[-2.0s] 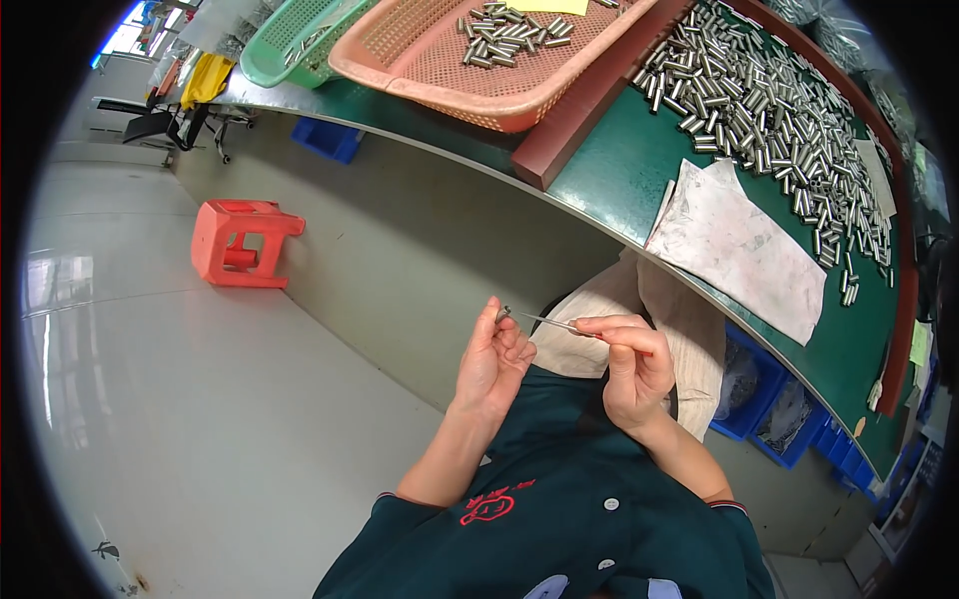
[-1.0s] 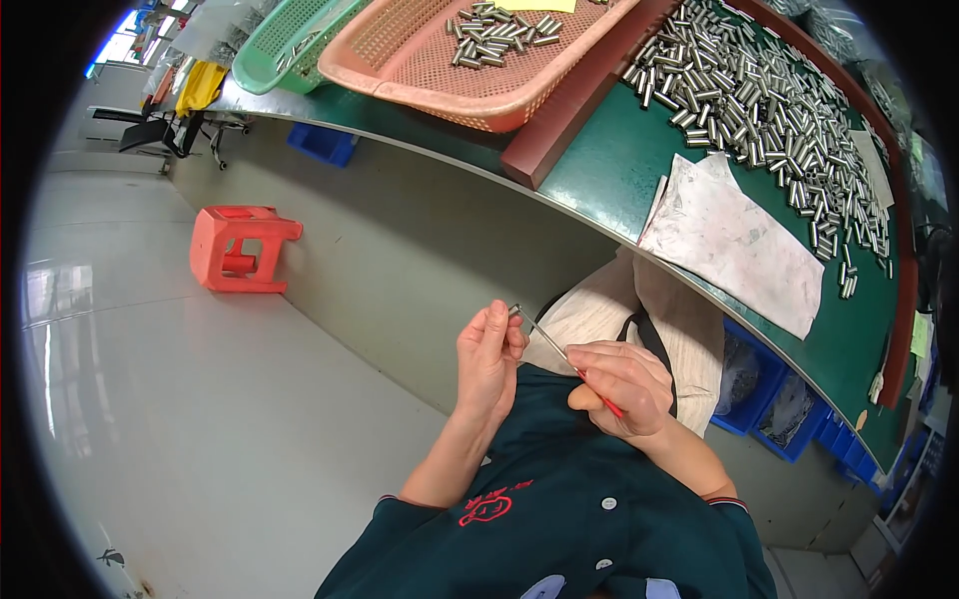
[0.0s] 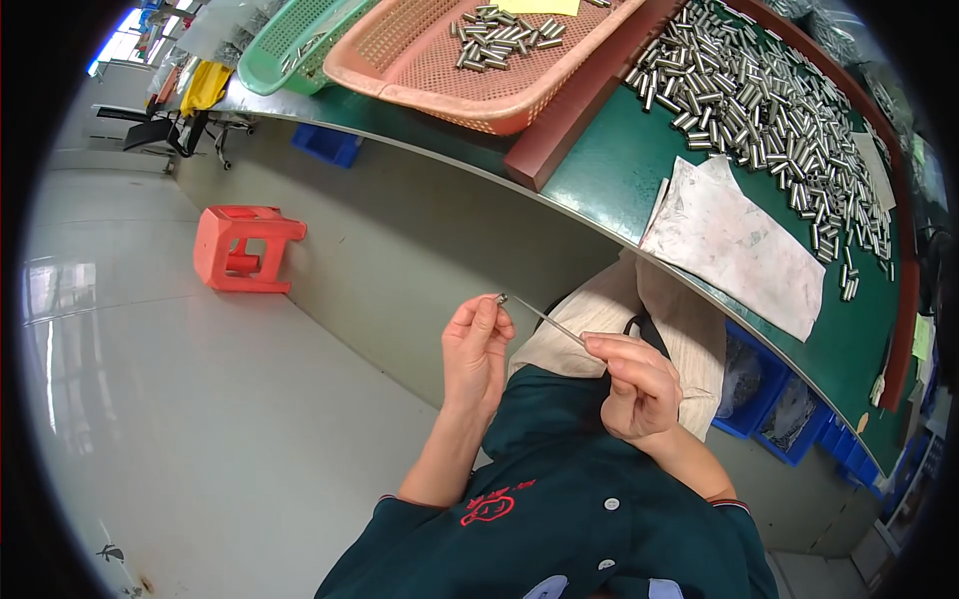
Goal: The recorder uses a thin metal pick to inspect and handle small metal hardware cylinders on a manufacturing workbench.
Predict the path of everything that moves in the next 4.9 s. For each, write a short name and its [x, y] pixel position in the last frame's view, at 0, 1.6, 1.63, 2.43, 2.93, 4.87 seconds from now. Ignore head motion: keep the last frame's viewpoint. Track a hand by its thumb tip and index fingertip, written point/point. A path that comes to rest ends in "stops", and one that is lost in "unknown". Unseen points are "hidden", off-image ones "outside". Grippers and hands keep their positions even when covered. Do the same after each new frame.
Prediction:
thin metal pick with red handle: [575, 338] [584, 353] [589, 351] [629, 333] [642, 345] hidden
small metal cylinder: [501, 299] [489, 305] [491, 311] [477, 275] [504, 271] [517, 326]
left hand: [478, 300]/[495, 301] [470, 306]/[481, 303] [471, 314]/[484, 311] [459, 278]/[470, 270] [487, 280]/[496, 271] [503, 321]/[506, 322]
right hand: [602, 370]/[611, 361] [590, 392]/[608, 373] [600, 391]/[617, 372] [662, 375]/[670, 352] [672, 385]/[678, 362] unknown

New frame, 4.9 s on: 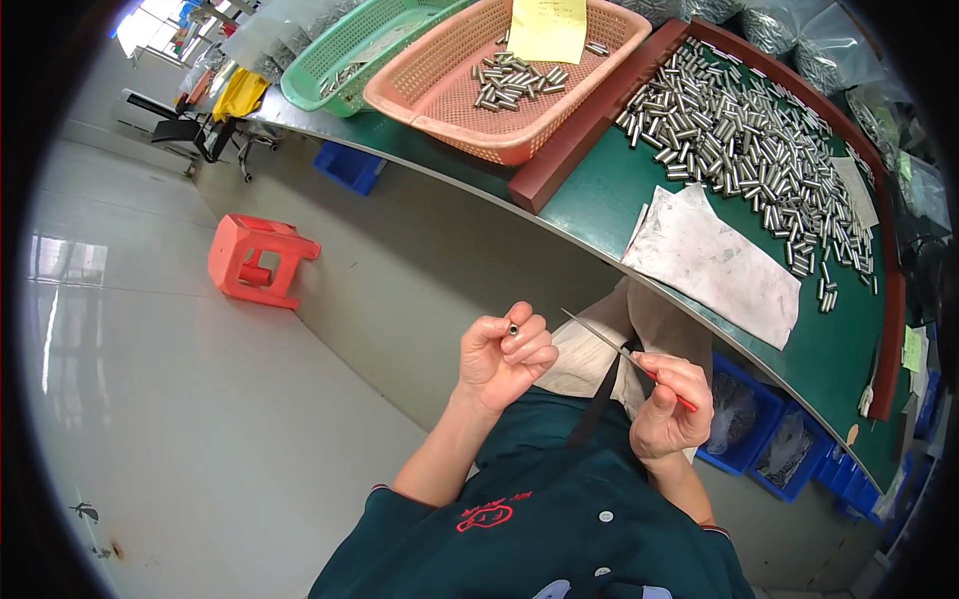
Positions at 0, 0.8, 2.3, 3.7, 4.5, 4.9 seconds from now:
thin metal pick with red handle: hidden [624, 359] [701, 354] [828, 338] [765, 344] [578, 333]
small metal cylinder: [512, 329] [526, 326] [540, 298] hidden hidden hidden
small metal cylinder: hidden hidden hidden hidden [515, 268] [520, 296]
left hand: [501, 323]/[503, 325] [518, 326]/[513, 327] [550, 302]/[541, 288] [714, 196]/[730, 193] [505, 269]/[514, 249] [510, 299]/[520, 285]

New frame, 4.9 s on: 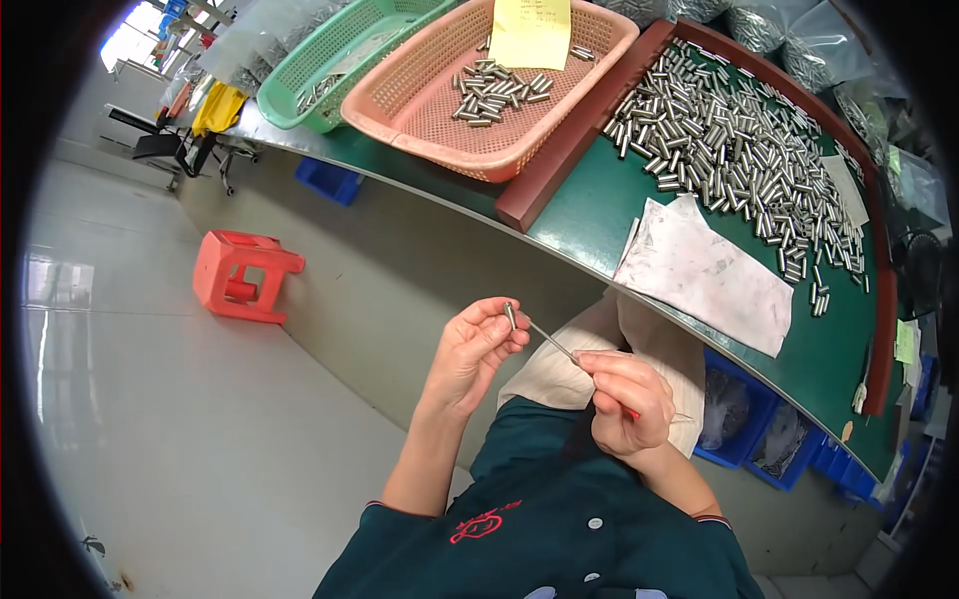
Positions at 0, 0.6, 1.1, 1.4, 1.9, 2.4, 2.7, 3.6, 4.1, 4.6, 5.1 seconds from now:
small metal cylinder: [511, 316] [501, 317] [500, 322] [500, 325] [489, 313] [495, 318] [499, 321] [469, 318] [499, 317] [503, 319] [492, 309]

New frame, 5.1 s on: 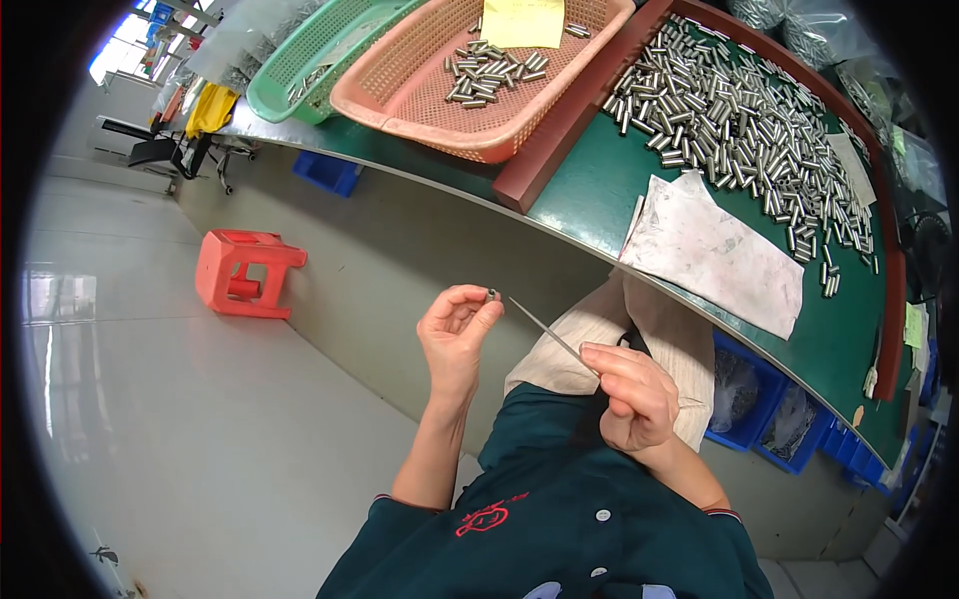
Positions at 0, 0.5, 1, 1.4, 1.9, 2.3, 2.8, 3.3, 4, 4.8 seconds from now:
thin metal pick with red handle: [581, 359] [578, 348] [586, 356] [584, 366] [573, 360] [566, 358] [562, 357] [590, 351] [790, 287] [787, 290]
small metal cylinder: [493, 295] [505, 305] [518, 313] [498, 307] [493, 316] [502, 312] [496, 308] [468, 303] [703, 268] [553, 302]
left hand: [493, 307]/[483, 297] [508, 315]/[499, 306] [517, 323]/[511, 311] [489, 314]/[484, 307] [474, 314]/[488, 314] [484, 313]/[495, 310] [476, 310]/[488, 309] [450, 301]/[461, 300] [694, 276]/[705, 257] [656, 261]/[653, 250]
right hand: [594, 400]/[600, 376] [598, 384]/[601, 363] [590, 388]/[602, 366] [600, 394]/[605, 375] [604, 397]/[602, 373] [580, 399]/[587, 375] [588, 391]/[588, 374] [626, 390]/[626, 372] [814, 326]/[814, 310] [804, 322]/[806, 307]

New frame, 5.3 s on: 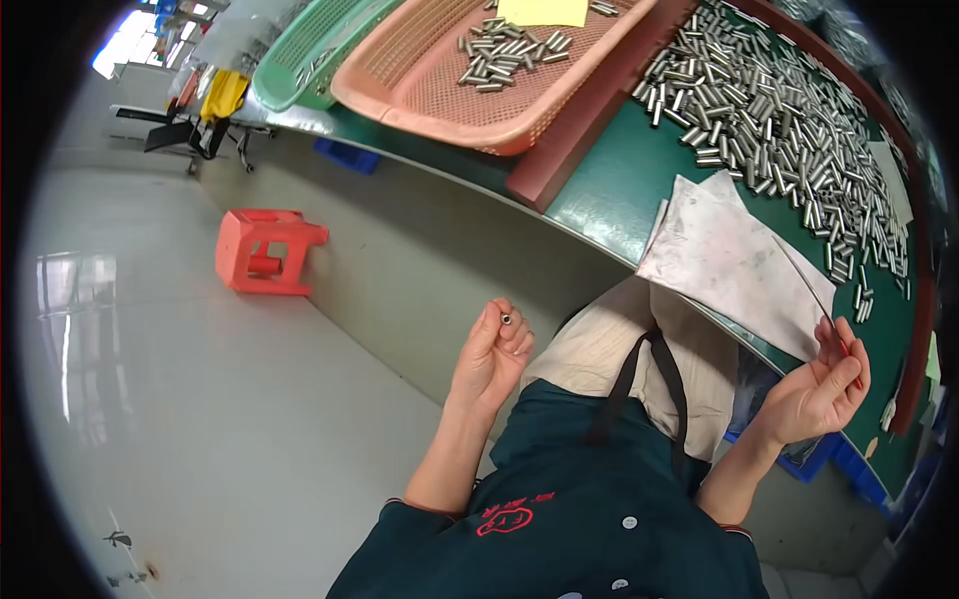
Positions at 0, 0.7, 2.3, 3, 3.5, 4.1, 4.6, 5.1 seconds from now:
thin metal pick with red handle: [818, 304] [821, 294] [598, 355] [607, 355] [611, 358] [638, 361] [827, 320] [836, 330]
small metal cylinder: [506, 317] [513, 328] [531, 327] [537, 328] [536, 330] [542, 324] [572, 299] [599, 296]
left hand: [481, 302]/[500, 309] [494, 311]/[507, 321] [520, 330]/[526, 321] [530, 336]/[530, 322] [530, 337]/[529, 325] [537, 329]/[539, 315] [582, 311]/[580, 288] [598, 297]/[598, 270]
right hand: [851, 367]/[852, 338] [857, 360]/[855, 333] [637, 375]/[634, 365] [648, 377]/[646, 366] [652, 378]/[649, 366] [704, 406]/[699, 382] [866, 388]/[861, 359] [866, 381]/[862, 355]

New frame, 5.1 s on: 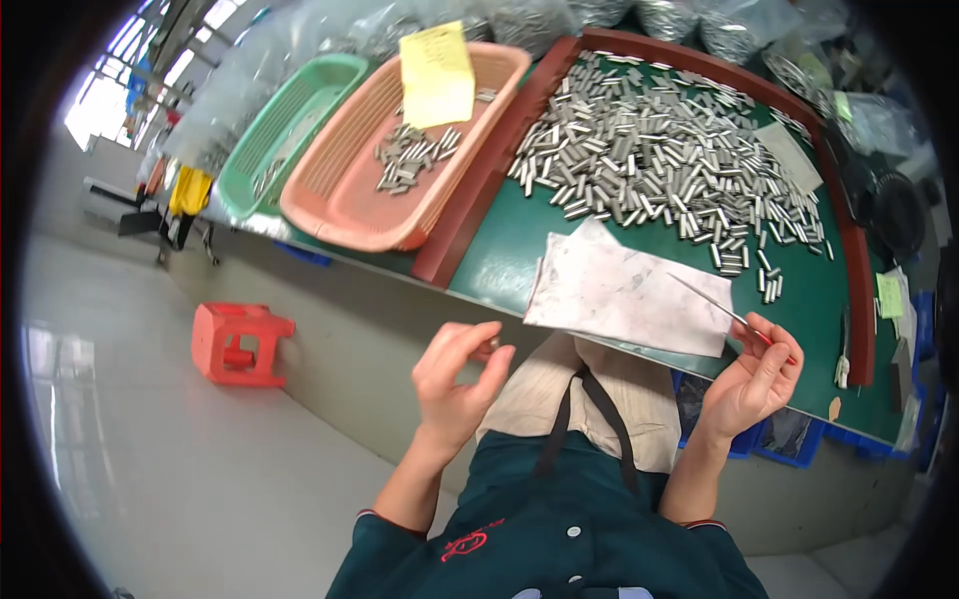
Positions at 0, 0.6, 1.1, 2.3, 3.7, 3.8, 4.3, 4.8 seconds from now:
thin metal pick with red handle: [734, 316] [723, 326] [726, 328] [508, 391] [511, 425] [516, 418] [494, 407] [491, 400]
small metal cylinder: hidden hidden hidden [474, 359] [440, 371] [428, 364] [460, 372] [466, 363]
left hand: [495, 346]/[487, 325] [443, 188]/[450, 151] [609, 222]/[604, 206] [471, 367]/[475, 356] [439, 381]/[449, 380] [429, 372]/[432, 371] [462, 379]/[455, 373] [467, 374]/[461, 366]
right hand: [781, 349]/[771, 328] [761, 356]/[754, 341] [758, 356]/[752, 341] [533, 418]/[535, 403] [536, 455]/[539, 433] [544, 464]/[545, 429] [511, 448]/[513, 423] [497, 440]/[498, 423]

